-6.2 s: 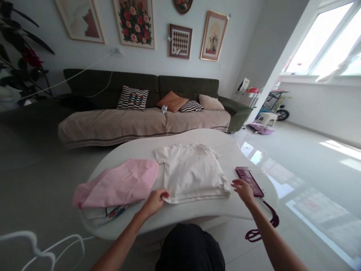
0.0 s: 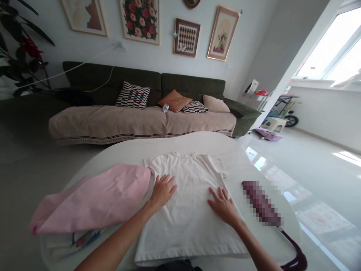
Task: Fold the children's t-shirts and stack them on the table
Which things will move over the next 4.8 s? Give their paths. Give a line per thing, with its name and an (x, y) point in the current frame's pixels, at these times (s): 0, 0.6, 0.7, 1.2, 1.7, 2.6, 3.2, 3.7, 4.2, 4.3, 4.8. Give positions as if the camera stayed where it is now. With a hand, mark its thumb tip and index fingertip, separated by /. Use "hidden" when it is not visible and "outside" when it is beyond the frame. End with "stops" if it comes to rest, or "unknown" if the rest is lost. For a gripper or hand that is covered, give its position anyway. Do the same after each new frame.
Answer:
white children's t-shirt: (189, 202) (195, 194) (194, 192) (193, 195) (191, 195) (189, 195) (194, 200) (193, 196) (193, 201) (193, 202) (202, 204)
left hand: (176, 189)/(176, 182) (177, 180)/(175, 169) (177, 180)/(174, 168) unknown
right hand: (210, 201)/(211, 190) (225, 166)/(227, 166) (223, 165)/(225, 166) (220, 161)/(221, 158) (221, 162)/(220, 161) (188, 168)/(193, 160) (178, 203)/(185, 188) (178, 202)/(184, 188) (178, 206)/(178, 194) (155, 226)/(153, 214) (165, 230)/(162, 227)

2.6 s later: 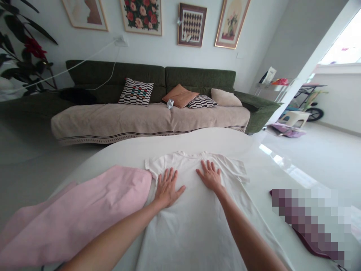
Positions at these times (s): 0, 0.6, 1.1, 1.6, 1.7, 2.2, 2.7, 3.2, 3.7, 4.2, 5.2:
white children's t-shirt: (200, 209) (207, 217) (204, 210) (205, 213) (205, 214) (218, 221) (227, 219) (228, 224) (220, 228) (214, 224) (206, 215)
right hand: (198, 171)/(204, 162) (186, 221)/(194, 199) (186, 220)/(193, 199) (186, 226)/(186, 208) (153, 263)/(151, 240) outside/(163, 264) outside/(205, 265) outside/(186, 246) outside/(185, 236) (265, 222)/(263, 218) (223, 160)/(222, 157)

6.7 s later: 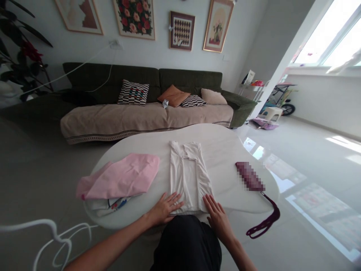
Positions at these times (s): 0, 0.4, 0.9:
white children's t-shirt: (188, 178) (188, 176) (188, 169)
left hand: (172, 218)/(185, 205) (174, 218)/(185, 202) (172, 196)/(181, 188)
right hand: (216, 218)/(204, 198) (217, 214)/(202, 198) (216, 195)/(208, 188)

